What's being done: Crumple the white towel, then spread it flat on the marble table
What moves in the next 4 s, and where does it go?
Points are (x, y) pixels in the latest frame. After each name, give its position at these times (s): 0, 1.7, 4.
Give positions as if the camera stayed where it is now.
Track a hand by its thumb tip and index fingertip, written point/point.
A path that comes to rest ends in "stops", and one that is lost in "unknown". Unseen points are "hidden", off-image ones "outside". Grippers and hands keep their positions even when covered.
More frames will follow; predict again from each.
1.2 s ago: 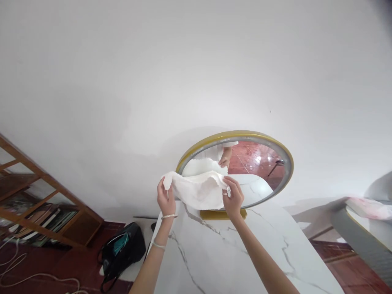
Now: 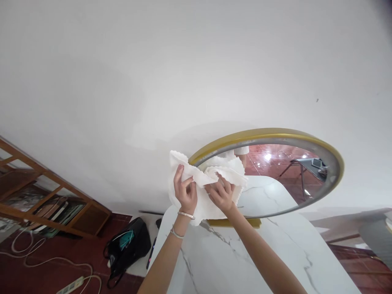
white towel: (204, 194) (204, 189) (290, 189)
left hand: (192, 181)/(194, 180) (190, 175)/(187, 165) (287, 189)/(290, 188)
right hand: (208, 184)/(205, 187) (211, 174)/(206, 174) unknown

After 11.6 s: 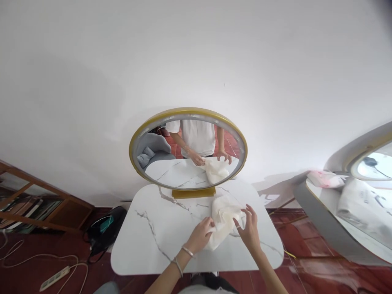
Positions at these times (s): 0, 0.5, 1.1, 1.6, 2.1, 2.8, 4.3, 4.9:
white towel: (224, 220) (220, 221) (218, 220) (215, 222) (213, 223) (213, 222) (213, 222) (219, 211)
left hand: (208, 235)/(213, 230) (206, 236)/(211, 231) (204, 228)/(208, 224) (202, 227)/(206, 223) (203, 226)/(209, 222) (194, 217)/(195, 213) (182, 213)/(180, 218) (185, 198)/(182, 201)
right hand: (236, 219)/(239, 211) (238, 215)/(234, 216) (229, 214)/(226, 213) (228, 213)/(221, 210) (220, 222)/(213, 210) (237, 208)/(232, 207) (243, 219)/(244, 222) (258, 201)/(259, 201)

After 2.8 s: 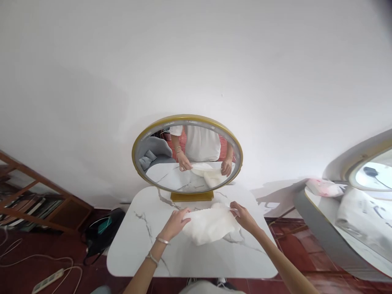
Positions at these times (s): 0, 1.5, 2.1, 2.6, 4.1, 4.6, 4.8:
white towel: (209, 225) (209, 224) (214, 213) (239, 209) (235, 222) (234, 215) (236, 219)
left hand: (190, 218)/(192, 214) (179, 214)/(177, 219) (182, 199)/(179, 202) (187, 198)/(187, 198) (227, 199)/(230, 190) (226, 188)/(226, 184) (227, 195)/(227, 188)
right hand: (233, 212)/(229, 211) (239, 222)/(240, 226) (252, 204)/(254, 205) unknown

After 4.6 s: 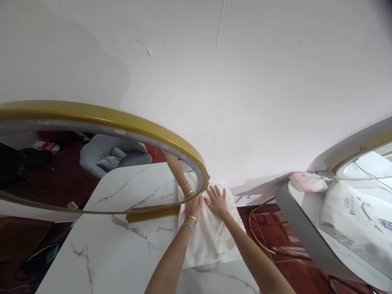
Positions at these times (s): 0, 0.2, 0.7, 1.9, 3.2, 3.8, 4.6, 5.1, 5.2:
white towel: (209, 229) (211, 235) (212, 247) (219, 270) (197, 267) (168, 276) (150, 269) (160, 267) (155, 270)
left hand: (201, 195)/(201, 188) (202, 204)/(202, 194) (209, 219)/(204, 204) (227, 288)/(226, 263) outside/(189, 275) (166, 244)/(164, 226) (156, 233)/(155, 217) (163, 231)/(163, 215) (157, 232)/(156, 216)
right hand: (206, 198)/(206, 187) (209, 204)/(207, 192) (215, 223)/(212, 209) (235, 271)/(234, 252) outside/(194, 269) (177, 243)/(183, 227) (165, 234)/(167, 220) (171, 227)/(169, 213) (165, 229)/(163, 214)

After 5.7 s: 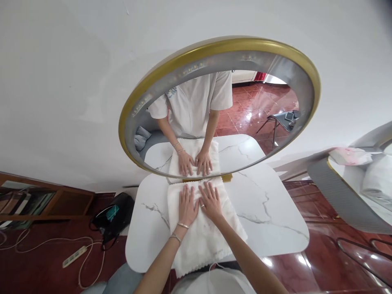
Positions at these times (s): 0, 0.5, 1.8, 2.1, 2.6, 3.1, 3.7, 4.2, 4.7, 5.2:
white towel: (201, 225) (221, 233) (185, 234) (175, 232) (168, 214) (163, 212) (168, 243) (166, 228) (188, 240) (214, 233)
left hand: (197, 200)/(194, 187) (219, 217)/(221, 202) (175, 256)/(173, 240) (167, 220)/(162, 209) (161, 182)/(161, 175) (155, 185)/(155, 177) (146, 253)/(134, 245) (152, 209)/(147, 199) (177, 220)/(175, 207) (209, 215)/(208, 201)
right hand: (201, 199)/(200, 186) (226, 217)/(229, 204) (184, 263)/(177, 246) (174, 235)/(169, 222) (165, 190)/(167, 179) (158, 189)/(158, 179) (170, 272)/(161, 252) (167, 220)/(162, 207) (189, 240)/(185, 225) (215, 237)/(213, 221)

